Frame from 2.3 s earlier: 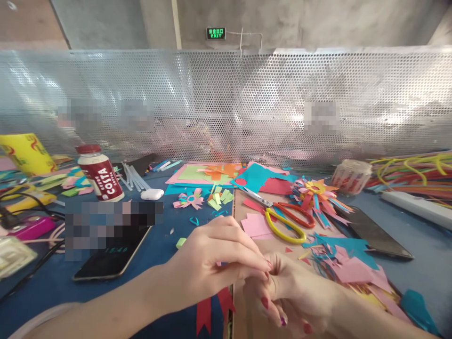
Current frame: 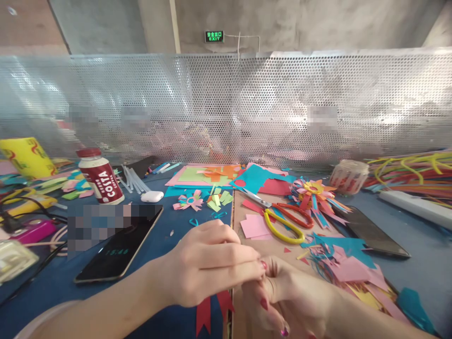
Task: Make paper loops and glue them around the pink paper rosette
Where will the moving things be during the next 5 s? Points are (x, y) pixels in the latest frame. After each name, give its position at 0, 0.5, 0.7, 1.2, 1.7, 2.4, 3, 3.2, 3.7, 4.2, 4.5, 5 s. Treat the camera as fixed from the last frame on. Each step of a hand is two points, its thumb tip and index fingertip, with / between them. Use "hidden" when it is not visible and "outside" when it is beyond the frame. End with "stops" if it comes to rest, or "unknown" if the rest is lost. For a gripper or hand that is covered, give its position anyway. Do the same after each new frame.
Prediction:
left hand: (244, 274)/(266, 272) (253, 278)/(266, 270) (253, 267)/(263, 263) (256, 269)/(262, 268) (258, 275)/(268, 278) (250, 261)/(256, 265) (244, 239)/(247, 242) (245, 235)/(247, 235) (243, 248)/(260, 245) (202, 184)/(202, 195) (207, 193)/(209, 193) (195, 190)/(193, 196)
right hand: (253, 290)/(262, 306) (255, 287)/(263, 308) (256, 284)/(261, 308) (260, 269)/(253, 283) (256, 274)/(255, 286) (254, 260)/(252, 273) (256, 246)/(254, 261) (263, 227)/(250, 244) (260, 223)/(260, 242) (303, 199)/(293, 195) (236, 220)/(240, 237) (213, 210)/(217, 222)

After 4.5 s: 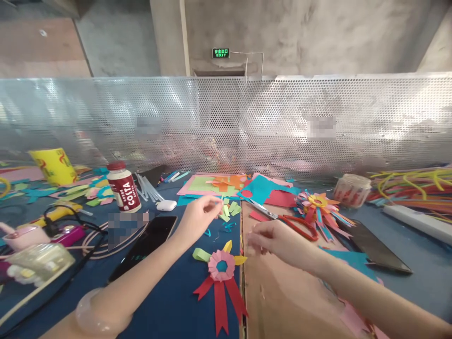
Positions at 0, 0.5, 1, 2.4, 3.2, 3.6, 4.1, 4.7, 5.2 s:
light green paper loop: hidden hidden hidden (219, 208) (218, 207) (219, 237) (216, 241) stops
left hand: (222, 205)/(223, 205) (210, 201)/(207, 206) (199, 201)/(202, 201) (209, 220)/(206, 224) (195, 256)/(203, 251) (214, 253)/(204, 239) (213, 276)/(220, 278) (212, 270)/(220, 271) (212, 272)/(218, 273)
right hand: (249, 231)/(252, 246) (227, 221)/(231, 232) (233, 233)/(225, 237) (223, 210)/(230, 209) (221, 210)/(223, 207) (213, 233)/(213, 232) (206, 243)/(218, 238) (210, 246)/(222, 238) (237, 207)/(236, 204)

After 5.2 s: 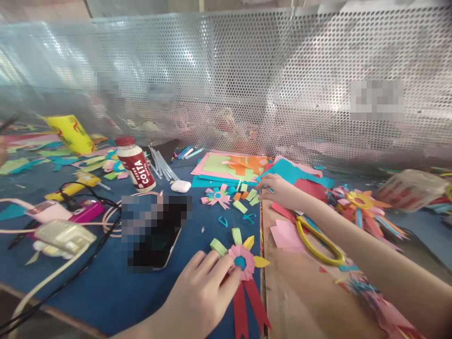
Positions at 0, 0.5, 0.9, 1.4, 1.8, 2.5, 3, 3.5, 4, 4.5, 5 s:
light green paper loop: (252, 195) (259, 226) (260, 247) stops
light green paper loop: (255, 201) (255, 201) (255, 201) (255, 201) (255, 201) (255, 201) (255, 201) (255, 201) (244, 210) (222, 232) (199, 236)
left hand: (231, 274)/(237, 274) (236, 274)/(239, 270) (234, 272)/(240, 271) (233, 274)/(241, 273) (232, 275)/(240, 274) (228, 276)/(241, 273) (230, 276)/(239, 273) (234, 275)/(239, 269) (214, 242)/(221, 231) (217, 231)/(216, 214) (231, 277)/(238, 272)
right hand: (257, 197)/(255, 193) (266, 223)/(266, 221) (268, 247)/(267, 246) (268, 245)/(267, 247) (266, 248)/(267, 249) (269, 249)/(271, 250) (268, 252)/(265, 248) (258, 194)/(252, 190) (251, 204)/(244, 202) (225, 225)/(218, 223) (243, 220)/(225, 230)

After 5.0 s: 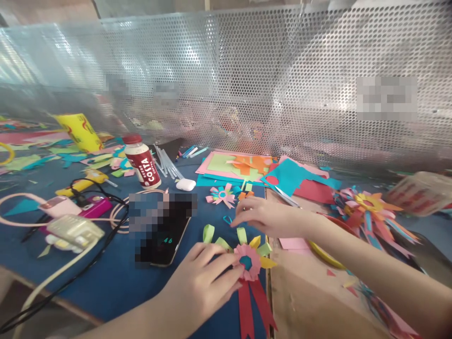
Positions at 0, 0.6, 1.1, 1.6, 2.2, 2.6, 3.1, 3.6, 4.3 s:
light green paper loop: (208, 234) (208, 234) (208, 234) (208, 234) (205, 238) (214, 228) (232, 236) (233, 241) (234, 241)
left hand: (237, 277)/(244, 272) (235, 275)/(244, 273) (235, 276)/(244, 273) (235, 275)/(246, 270) (194, 222)/(212, 230) (207, 222)/(212, 223) (226, 226)/(229, 228) (229, 234)/(230, 237) (229, 235)/(231, 236)
right hand: (248, 220)/(230, 229) (248, 232)/(238, 240) (251, 233)/(239, 241) (250, 233)/(235, 238) (297, 298)/(264, 280) (260, 308)/(245, 274) (256, 305)/(246, 274) (262, 297)/(247, 275) (268, 294)/(247, 276)

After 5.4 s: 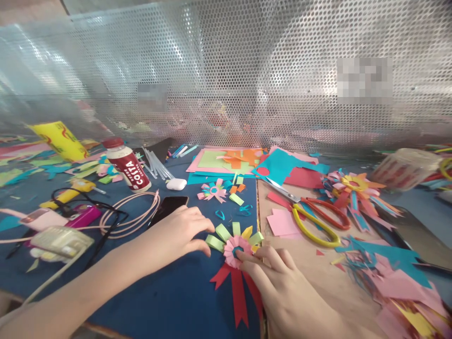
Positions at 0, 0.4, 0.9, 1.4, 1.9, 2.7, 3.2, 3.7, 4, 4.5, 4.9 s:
light green paper loop: (215, 243) (217, 248) (216, 253) (216, 251) stops
left hand: (211, 247)/(214, 234) (210, 246)/(212, 245) (209, 254)/(209, 253) (211, 254)/(209, 252) (212, 256)/(207, 254) (210, 258)/(206, 253) (210, 257)/(206, 254) (210, 258)/(206, 255) (212, 258)/(209, 254) (214, 258)/(210, 251) (216, 236)/(219, 227)
right hand: (260, 283)/(239, 265) (260, 284)/(239, 268) (260, 280)/(239, 268) (258, 281)/(237, 268) (268, 281)/(240, 262) (237, 268)/(242, 267) (242, 264)/(237, 267) (244, 263)/(235, 264) (245, 263)/(234, 261) (244, 264)/(234, 264) (237, 270)/(233, 263)

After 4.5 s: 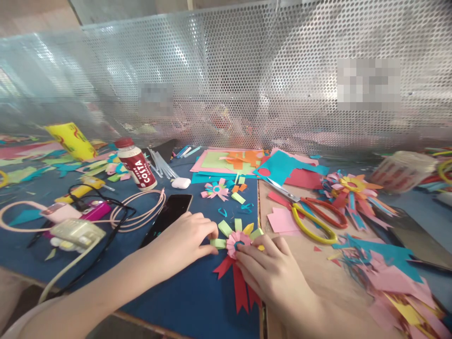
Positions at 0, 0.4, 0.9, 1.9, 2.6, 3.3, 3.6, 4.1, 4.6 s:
light green paper loop: (239, 199) (239, 199) (239, 199) (240, 192) (223, 227) (241, 273) (241, 273) (224, 218) (225, 220)
left hand: (216, 251)/(213, 245) (219, 230)/(221, 222) (219, 226)/(226, 225) (236, 191)/(237, 191) (216, 234)/(220, 229) (226, 272)/(240, 263) (225, 273)/(237, 265) (217, 223)/(221, 220) (220, 225)/(224, 224)
right hand: (245, 256)/(236, 256) (238, 261)/(235, 254) (240, 259)/(235, 254) (295, 230)/(285, 226) (265, 229)/(256, 220) (265, 234)/(260, 232) (253, 218)/(243, 219) (242, 217)/(235, 225) (243, 220)/(236, 225)

